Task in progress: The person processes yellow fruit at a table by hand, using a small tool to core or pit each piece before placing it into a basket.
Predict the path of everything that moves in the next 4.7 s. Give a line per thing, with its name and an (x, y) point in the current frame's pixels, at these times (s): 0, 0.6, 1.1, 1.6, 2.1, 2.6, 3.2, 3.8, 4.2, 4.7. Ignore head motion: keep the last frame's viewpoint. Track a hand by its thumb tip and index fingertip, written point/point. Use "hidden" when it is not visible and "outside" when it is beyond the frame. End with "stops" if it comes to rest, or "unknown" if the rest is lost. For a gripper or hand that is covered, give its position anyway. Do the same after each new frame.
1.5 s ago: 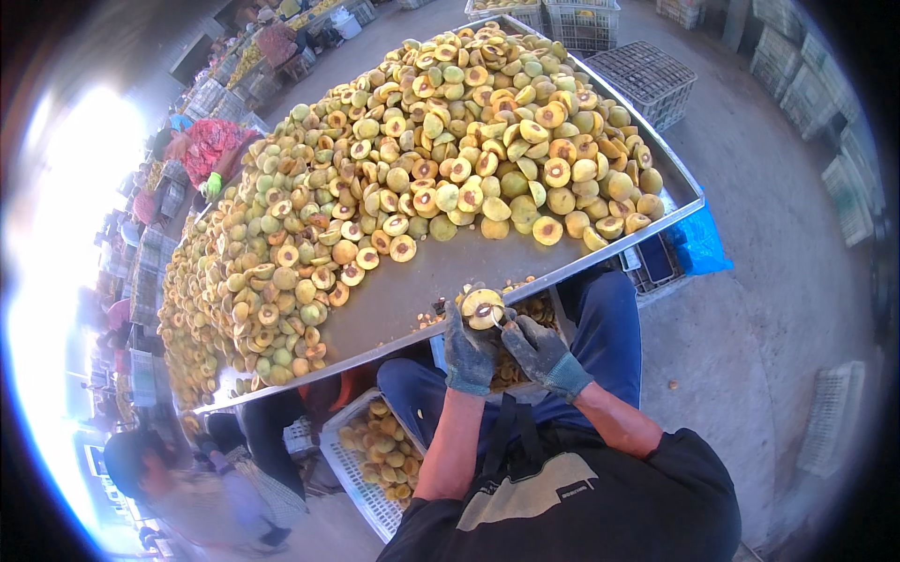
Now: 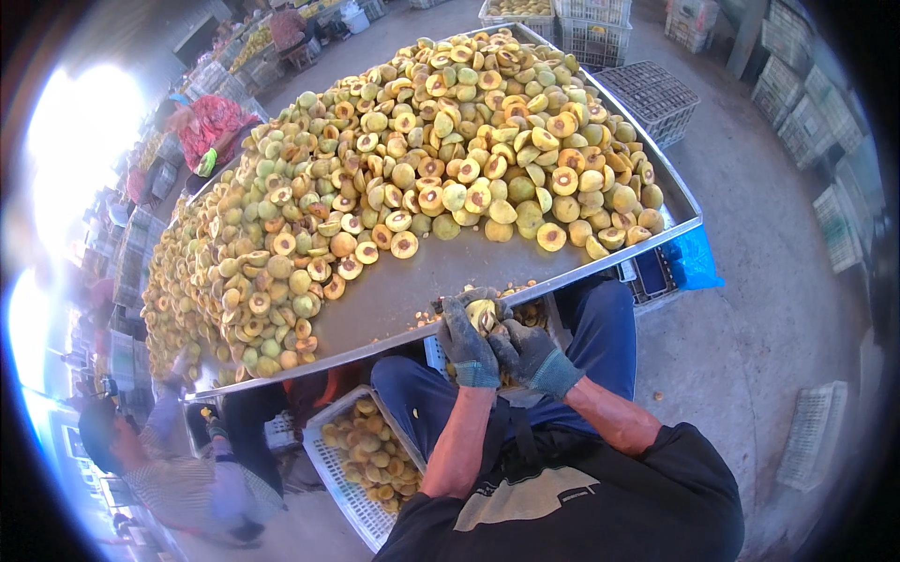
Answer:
metal pitting tool: (495, 327) (495, 326) (489, 326) (482, 323) (482, 335) (487, 339) (485, 348) (503, 331) (510, 332) (483, 325)
yellow peach half: (481, 313) (483, 312) (474, 312) (473, 307) (478, 323) (480, 327) (339, 397) hidden hidden hidden
yellow peach half: (404, 244) (404, 244) (404, 244) (404, 244) (404, 244) (404, 244) (404, 244) (404, 244) (406, 247) (449, 306)
left hand: (452, 299)/(481, 292) (456, 294)/(481, 290) (446, 299)/(473, 294) (444, 296)/(469, 289) (437, 290)/(488, 314) (449, 286)/(488, 319) (314, 381)/(327, 377) (388, 306)/(382, 298) (409, 244)/(386, 246) (420, 296)/(447, 282)
right hand: (494, 341)/(495, 336) (490, 338)/(500, 330) (486, 337)/(489, 331) (484, 335)/(479, 334) (491, 339)/(499, 368) (495, 343)/(503, 367) (491, 347)/(502, 371) (517, 329)/(509, 361) (520, 333)/(514, 361) (493, 339)/(492, 340)

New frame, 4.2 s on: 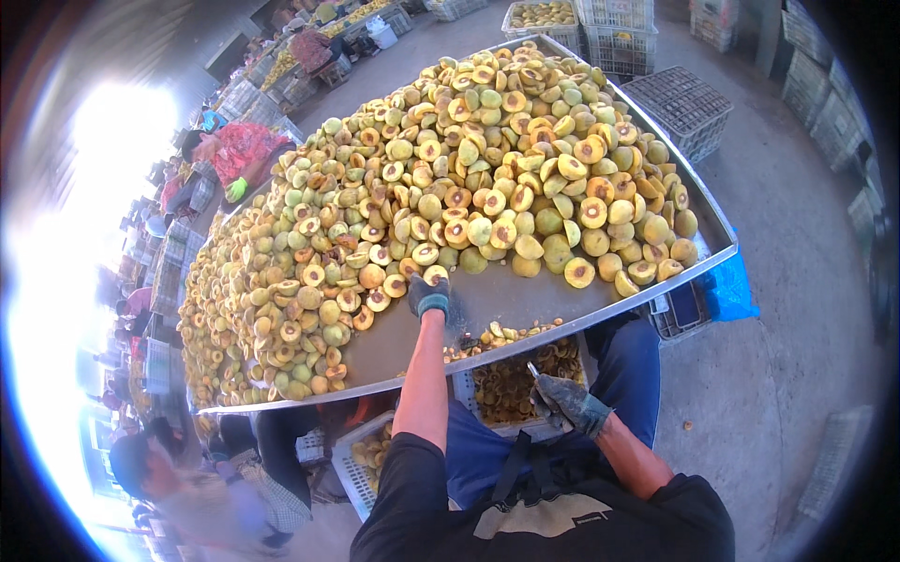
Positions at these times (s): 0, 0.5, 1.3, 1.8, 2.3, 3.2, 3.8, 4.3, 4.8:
metal pitting tool: (533, 371) (504, 367) (508, 374) (505, 383) (502, 387) (499, 397) (502, 389) (525, 366) (538, 361)
yellow peach half: (436, 277) (471, 346) (492, 366) (494, 368) (488, 373) (493, 389) hidden hidden hidden
yellow peach half: (529, 247) (529, 247) (529, 247) (529, 247) (529, 247) (529, 247) (529, 247) (529, 247) (500, 274)
left hand: (439, 273)/(416, 275) (443, 336)/(471, 321) (455, 354)/(488, 340) (461, 345)/(492, 343) (451, 358)/(484, 350) (462, 359)/(502, 376) (348, 450)/(345, 449) (532, 261)/(504, 235) (492, 280)/(487, 257)
right hand: (543, 373)/(536, 399) (512, 383)/(512, 381) (508, 385)/(511, 376) (508, 400)/(499, 399) (502, 412)/(496, 404) (513, 400)/(522, 419) (509, 386)/(518, 414) (531, 367)/(527, 395) (543, 368)/(536, 382)

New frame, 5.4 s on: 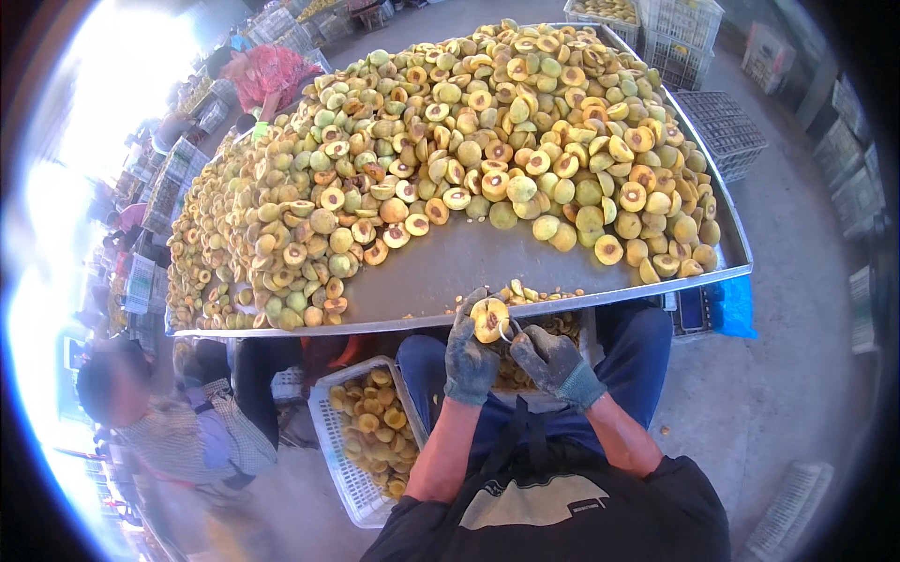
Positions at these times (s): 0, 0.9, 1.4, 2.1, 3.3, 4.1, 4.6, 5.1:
metal pitting tool: (509, 330) (498, 328) (502, 337) (508, 340) (511, 350) (516, 356) (510, 361) (515, 354)
yellow peach half: (488, 319) (486, 331) (495, 331) (492, 332) (502, 335) (518, 342) (506, 338) hidden
left hand: (467, 316)/(480, 291) (491, 322)/(487, 302) (479, 317)/(497, 307) (456, 317)/(492, 309) (470, 310)/(506, 311) (480, 311)/(525, 322) (472, 301)/(510, 317) (340, 398)/(340, 397)
right hand: (518, 348)/(524, 347) (504, 337)/(507, 317) (508, 340)/(515, 330) (504, 350)/(515, 337) (508, 358)/(503, 366) (525, 363)/(525, 380) (521, 363)/(525, 388) (532, 345)/(524, 379)

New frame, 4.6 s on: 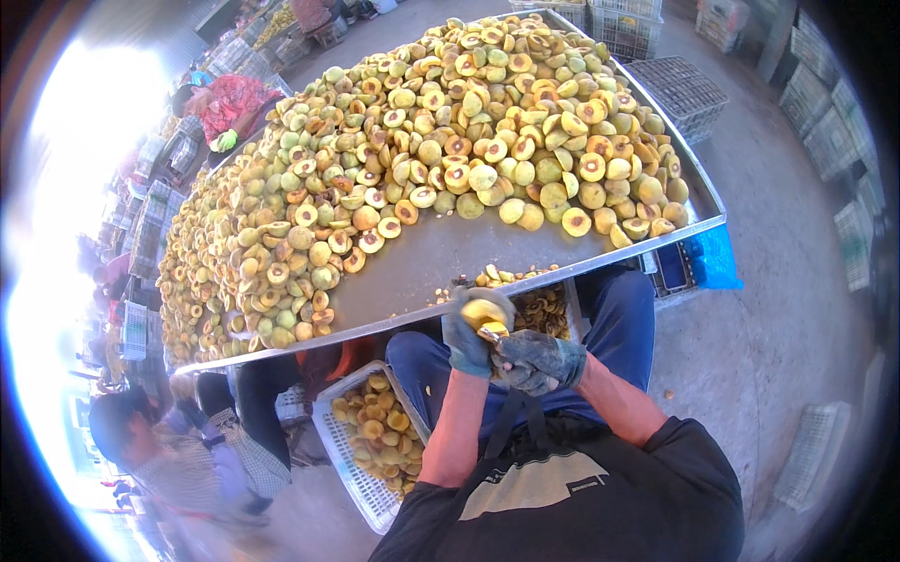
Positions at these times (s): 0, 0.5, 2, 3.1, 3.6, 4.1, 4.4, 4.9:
metal pitting tool: (492, 339) (500, 334) (506, 304) (505, 311) (491, 323) (495, 322) (496, 324) (503, 329)
yellow peach half: (512, 211) (512, 211) (468, 286) (492, 297) (490, 307) (432, 314) hidden hidden
left hand: (449, 288)/(488, 297) (341, 404)/(341, 404) (431, 279)/(468, 264) (448, 280)/(494, 278) (447, 273)/(497, 294) (401, 302)/(422, 297) (327, 379)/(329, 387) (528, 233)/(516, 205)
right hand: (504, 339)/(512, 362) (515, 323)/(513, 357) (514, 317)/(512, 316) (502, 323)/(505, 320) (498, 331)/(501, 354) (510, 322)/(516, 352) (503, 328)/(509, 350) (506, 336)/(511, 355)

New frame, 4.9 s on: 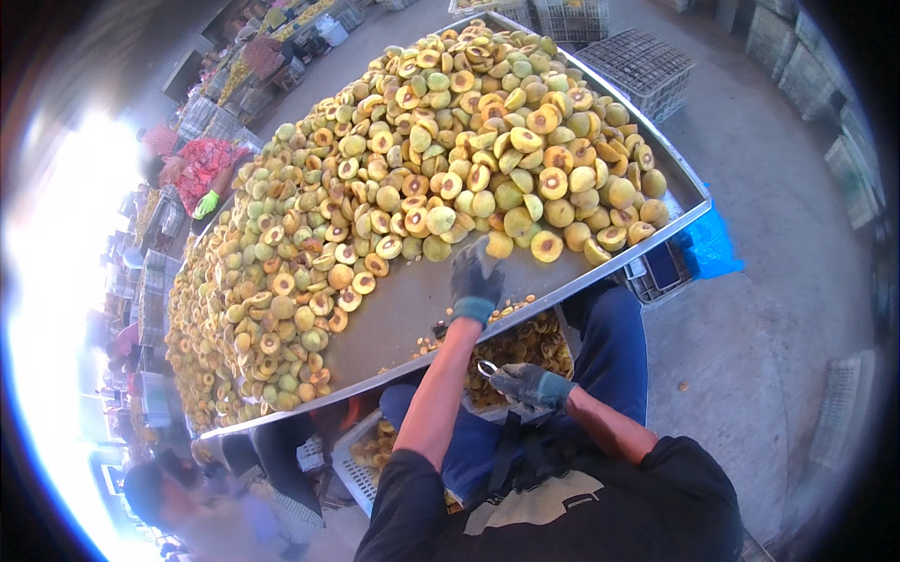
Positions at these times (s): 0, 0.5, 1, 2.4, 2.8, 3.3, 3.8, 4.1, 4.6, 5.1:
metal pitting tool: (488, 370) (503, 352) (480, 343) (476, 374) (490, 366) (485, 379) (503, 383) (491, 375) (470, 350) (470, 361)
yellow peach half: (498, 246) (473, 277) (462, 344) (468, 363) (361, 424) hidden hidden hidden hidden hidden
yellow peach half: (546, 246) (546, 246) (546, 246) (546, 246) (546, 246) (546, 246) (542, 258) (457, 304) (454, 349) (455, 359)
left hand: (497, 267)/(479, 241) (465, 272)/(472, 262) (475, 336)/(464, 319) (443, 333)/(476, 348) (362, 412)/(353, 409) (476, 306)/(467, 289) (542, 263)/(531, 240) (464, 308)/(461, 287) (471, 346)/(450, 322) (441, 345)/(458, 335)
right hand: (491, 377)/(501, 393) (505, 364)/(510, 375) (486, 357)/(488, 351) (490, 377)/(501, 403) (494, 370)/(506, 390) (489, 387)/(493, 398) (493, 397)/(495, 400) (496, 381)/(503, 395) (476, 362)/(480, 359) (473, 373)/(476, 368)

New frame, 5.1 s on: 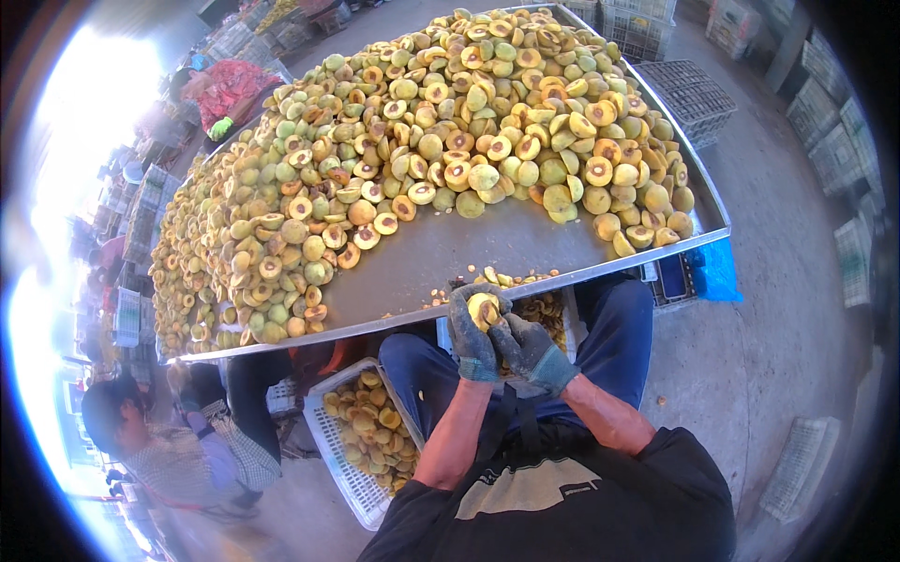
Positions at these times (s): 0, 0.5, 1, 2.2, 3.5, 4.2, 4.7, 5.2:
yellow peach half: (484, 311) (489, 317) (455, 319) hidden hidden hidden hidden hidden
yellow peach half: hidden hidden hidden (462, 190) (486, 302) (489, 307) (488, 309) (502, 302)
left hand: (470, 295)/(486, 289) (455, 289)/(503, 306) (417, 298)/(448, 302) (478, 185)/(468, 179) (456, 283)/(478, 275) (457, 285)/(484, 285) (461, 288)/(482, 285) (477, 272)/(506, 281)
right hand: (495, 329)/(496, 327) (505, 334)/(503, 365) (513, 339)/(518, 367) (510, 328)/(512, 345) (497, 324)/(494, 326) (495, 336)/(492, 336) (491, 340)/(490, 336) (504, 317)/(506, 351)

